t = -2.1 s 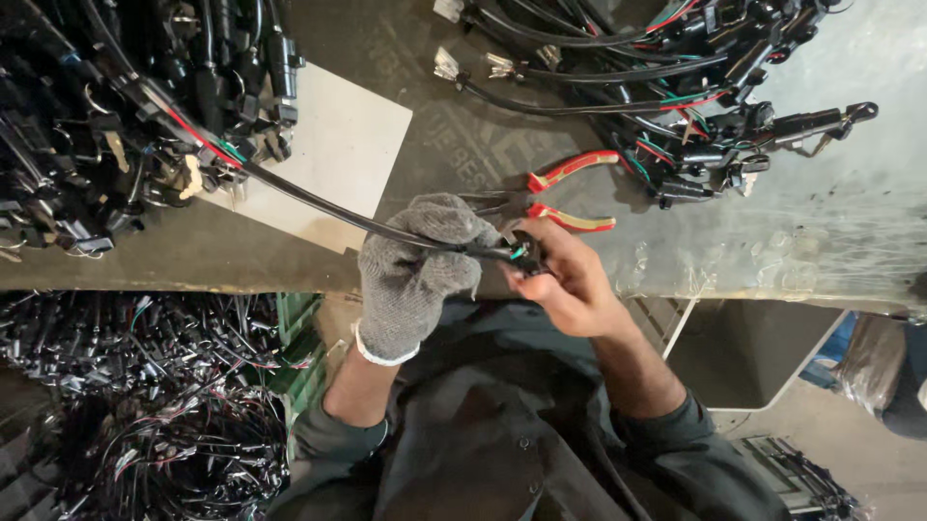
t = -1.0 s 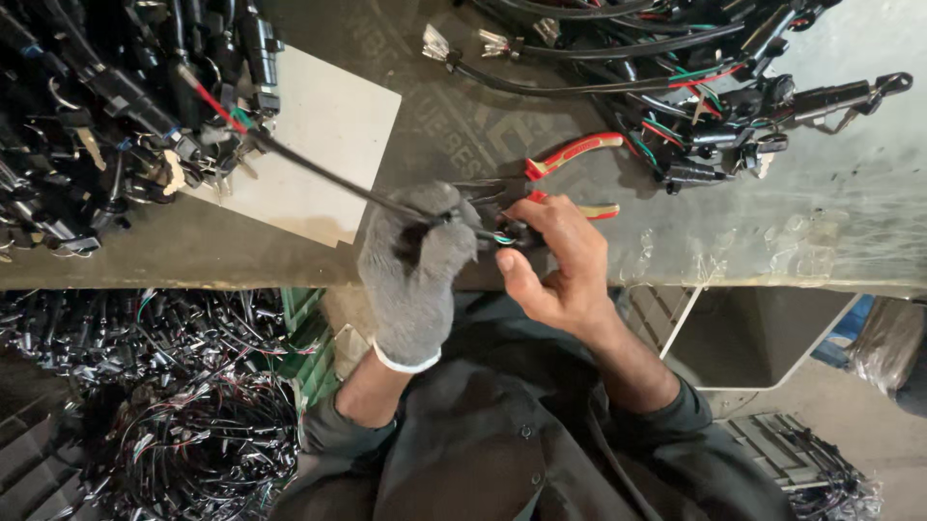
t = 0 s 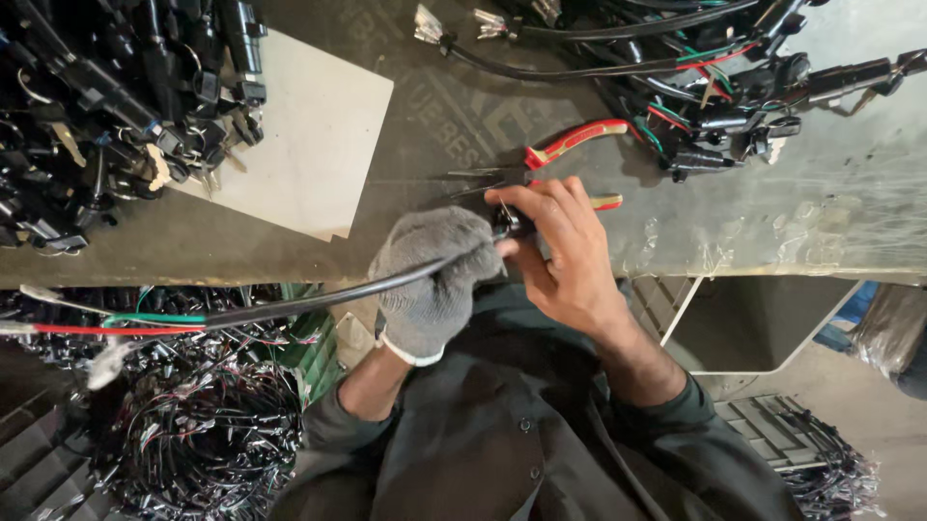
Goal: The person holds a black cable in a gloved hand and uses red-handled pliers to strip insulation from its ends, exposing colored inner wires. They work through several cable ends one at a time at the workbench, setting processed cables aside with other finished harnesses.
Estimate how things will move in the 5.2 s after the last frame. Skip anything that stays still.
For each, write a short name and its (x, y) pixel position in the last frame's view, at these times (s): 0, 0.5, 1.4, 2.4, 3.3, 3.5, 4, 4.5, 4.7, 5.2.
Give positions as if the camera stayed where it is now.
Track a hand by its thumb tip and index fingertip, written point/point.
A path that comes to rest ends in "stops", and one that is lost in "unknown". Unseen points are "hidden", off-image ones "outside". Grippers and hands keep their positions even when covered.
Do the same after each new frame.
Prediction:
red and yellow pliers: (539, 171) (539, 171) (539, 171) (539, 171) (539, 171) (539, 171) (539, 171) (536, 173) (587, 175) (533, 237)
black cable with key switch: (398, 279) (404, 196) (566, 204) (405, 284) (420, 209) (415, 200) (467, 168) (466, 146) (534, 155) (549, 192)
left hand: (489, 245)/(469, 232) (421, 207)/(395, 164) (537, 245)/(563, 233) (506, 268)/(496, 257) (511, 272)/(520, 223) (503, 271)/(514, 220) (498, 245)/(504, 225) (454, 229)/(466, 211) (480, 256)/(499, 230) (470, 298)/(456, 207)
right hand: (490, 243)/(495, 196) (494, 240)/(502, 194) (646, 75)/(598, 91) (536, 249)/(512, 205) (515, 253)/(489, 233) (504, 250)/(502, 250) (504, 252)/(487, 222) (513, 212)/(545, 146) (585, 201)/(580, 167) (473, 233)/(520, 208)

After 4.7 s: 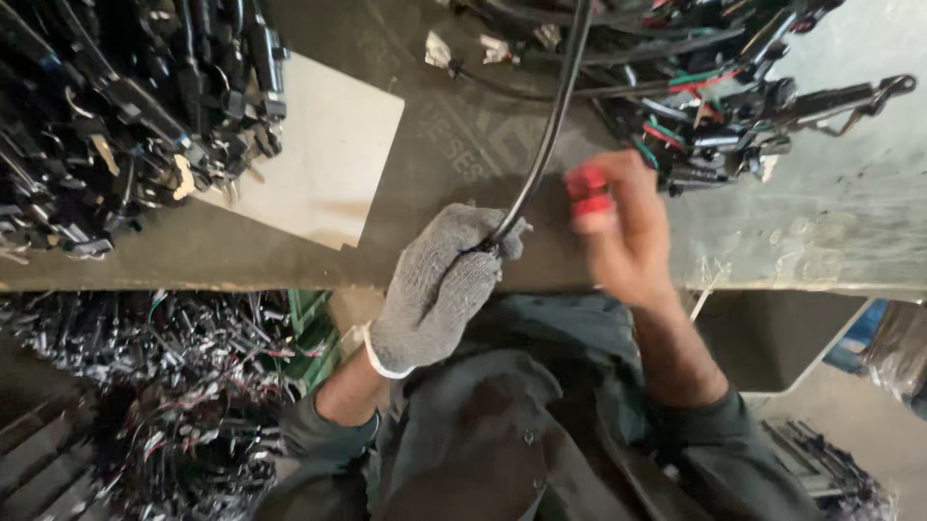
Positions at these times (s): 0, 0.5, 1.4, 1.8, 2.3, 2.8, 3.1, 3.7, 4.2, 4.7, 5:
red and yellow pliers: (588, 191) (536, 249) (528, 267) (537, 267) (546, 274) (538, 280) (539, 282) (527, 219) (545, 200) stops
black cable with key switch: (536, 171) (550, 206) (506, 191) (528, 202) (539, 211) (553, 198) (594, 268) (394, 165) hidden hidden hidden
black cable with key switch: hidden hidden hidden hidden hidden hidden hidden hidden hidden (644, 214) (511, 282)
left hand: (484, 267)/(502, 243) (474, 306)/(462, 219) (495, 292)/(459, 218) (508, 318)/(465, 237) (504, 304)/(473, 255) (490, 281)/(484, 231) (510, 350)/(515, 261) (393, 242)/(324, 167) (501, 214)/(467, 140) (504, 237)/(518, 213) (467, 218)/(504, 199)
right hand: (586, 216)/(582, 184) (477, 246)/(523, 222) (508, 264)/(530, 247) (520, 272)/(512, 238) (532, 278)/(552, 260) (521, 279)/(539, 254) (476, 276)/(521, 257) (497, 250)/(529, 185) outside (627, 262)/(592, 260) (519, 330)/(506, 307)

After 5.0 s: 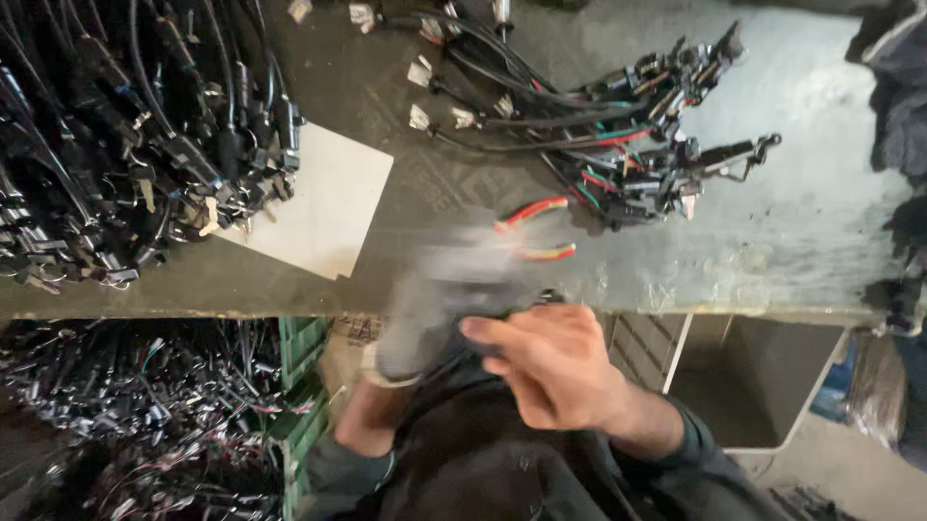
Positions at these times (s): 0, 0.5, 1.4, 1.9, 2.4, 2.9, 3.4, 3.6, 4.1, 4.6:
red and yellow pliers: (517, 236) (517, 236) (517, 236) (517, 236) (517, 236) (517, 236) (517, 236) (517, 236) (521, 237) (501, 279)
black cable with key switch: (485, 311) (536, 315) (406, 246) (405, 289) (423, 249) (414, 257) (440, 262) (447, 220) (470, 210) (524, 252)
left hand: (445, 254)/(478, 240) (529, 328)/(520, 298) (464, 271)/(463, 251) (479, 292)/(436, 242) (481, 290)/(453, 234) (476, 313)/(483, 270) (485, 325)/(491, 313) (470, 288)/(481, 257) (456, 288)/(471, 265) (454, 316)/(459, 273)
right hand: (495, 357)/(481, 334) (572, 311)/(544, 284) (498, 292)/(493, 279) (519, 291)/(501, 251) (502, 294)/(496, 260) (484, 307)/(468, 298) (490, 340)/(479, 326) (487, 293)/(499, 262) (509, 268)/(523, 227) (469, 296)/(489, 260)

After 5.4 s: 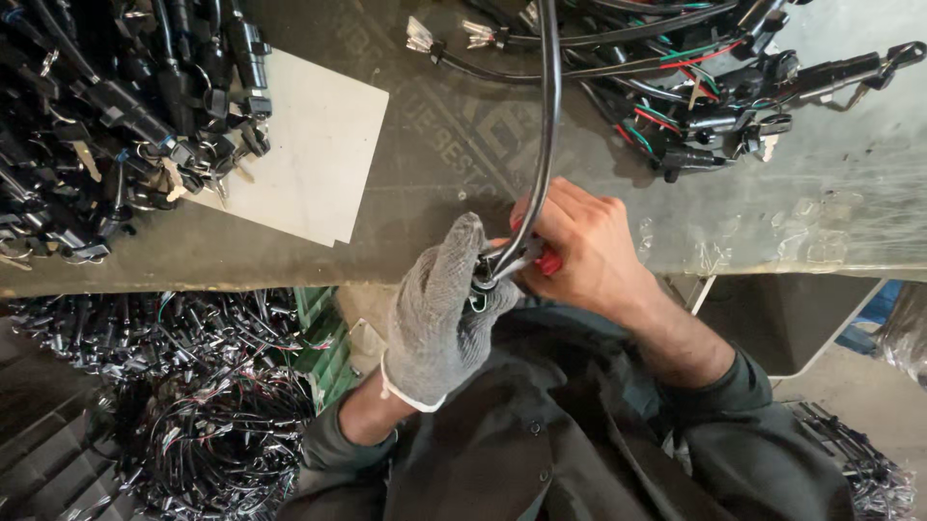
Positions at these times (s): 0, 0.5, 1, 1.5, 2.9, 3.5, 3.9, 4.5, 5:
red and yellow pliers: (540, 253) (536, 255) (533, 263) (526, 226) (551, 171) stops
black cable with key switch: (537, 195) (545, 174) (591, 234) (553, 157) hidden hidden hidden hidden hidden
black cable with key switch: hidden hidden hidden hidden (439, 279) (483, 255) (666, 339) (413, 235) (406, 256)
left hand: (505, 289)/(466, 221) (465, 257)/(469, 223) (512, 339)/(516, 244) (471, 260)/(435, 196) (265, 260)/(369, 222) (469, 256)/(481, 211) (613, 377)/(615, 342) (474, 224)/(462, 195) (500, 256)/(471, 220)
right hand: (502, 247)/(531, 223) (516, 263)/(532, 237) (479, 260)/(517, 240) (518, 231)/(519, 195) (465, 292)/(477, 274) (518, 277)/(534, 238) outside/(876, 342) (506, 228)/(505, 198) (525, 251)/(504, 208)

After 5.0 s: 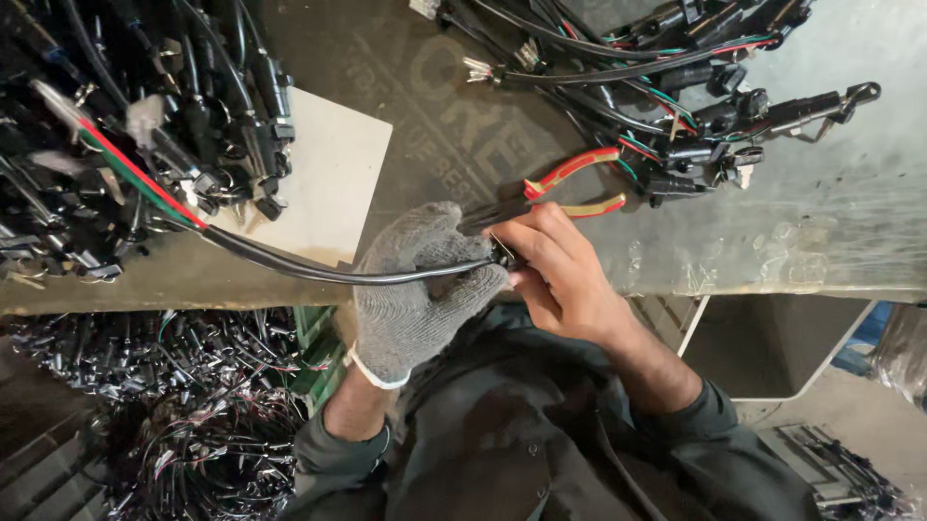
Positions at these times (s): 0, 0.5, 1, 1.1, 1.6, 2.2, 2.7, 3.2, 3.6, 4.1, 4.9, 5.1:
red and yellow pliers: (539, 197) (539, 197) (539, 197) (539, 197) (539, 197) (539, 197) (591, 226) (528, 251) (523, 259) (536, 260) (552, 277) (533, 279)
black cable with key switch: (406, 276) (404, 262) (416, 224) (415, 201) (415, 317) (393, 169) (506, 201) (536, 212) (500, 214) (507, 212) (579, 216) (558, 210)
left hand: (496, 277)/(468, 242) (487, 256)/(465, 232) (480, 268)/(444, 213) (489, 267)/(461, 224) (489, 328)/(492, 289) (428, 238)/(438, 213) (457, 286)/(481, 244) (478, 316)/(471, 218) (504, 309)/(451, 234) (501, 309)/(445, 238) (504, 293)/(473, 248) (483, 278)/(468, 238)
right hand: (520, 273)/(500, 231) (509, 263)/(487, 218) (493, 249)/(476, 225) (490, 248)/(477, 238) (491, 310)/(475, 313) (486, 290)/(513, 199) (545, 256)/(533, 205) (485, 256)/(516, 230) (509, 273)/(515, 242) (508, 267)/(524, 241) (512, 263)/(550, 257) (519, 289)/(530, 255)

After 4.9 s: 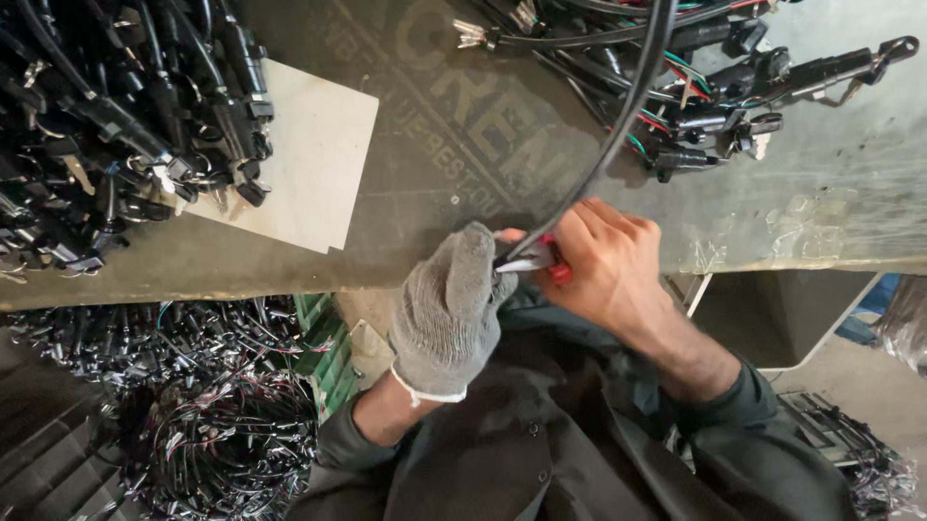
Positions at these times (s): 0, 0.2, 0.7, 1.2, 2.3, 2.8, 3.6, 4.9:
red and yellow pliers: (553, 258) (534, 260) (544, 254) (523, 171) stops
black cable with key switch: (582, 191) (560, 186) (585, 213) hidden hidden hidden hidden hidden
black cable with key switch: hidden hidden hidden hidden (472, 243) (512, 260) (458, 179) (431, 178)
left hand: (504, 273)/(471, 229) (482, 258)/(465, 218) (504, 322)/(508, 240) (219, 158)/(46, 99) (414, 255)/(438, 199) (570, 303)/(572, 271) (465, 255)/(496, 233) (500, 254)/(483, 204)
right hand: (512, 242)/(551, 235) (520, 269)/(530, 233) (474, 253)/(524, 229) (601, 82)/(621, 38) (499, 309)/(499, 286) (573, 352)/(556, 318) (520, 195)/(510, 172) (510, 238)/(495, 236)

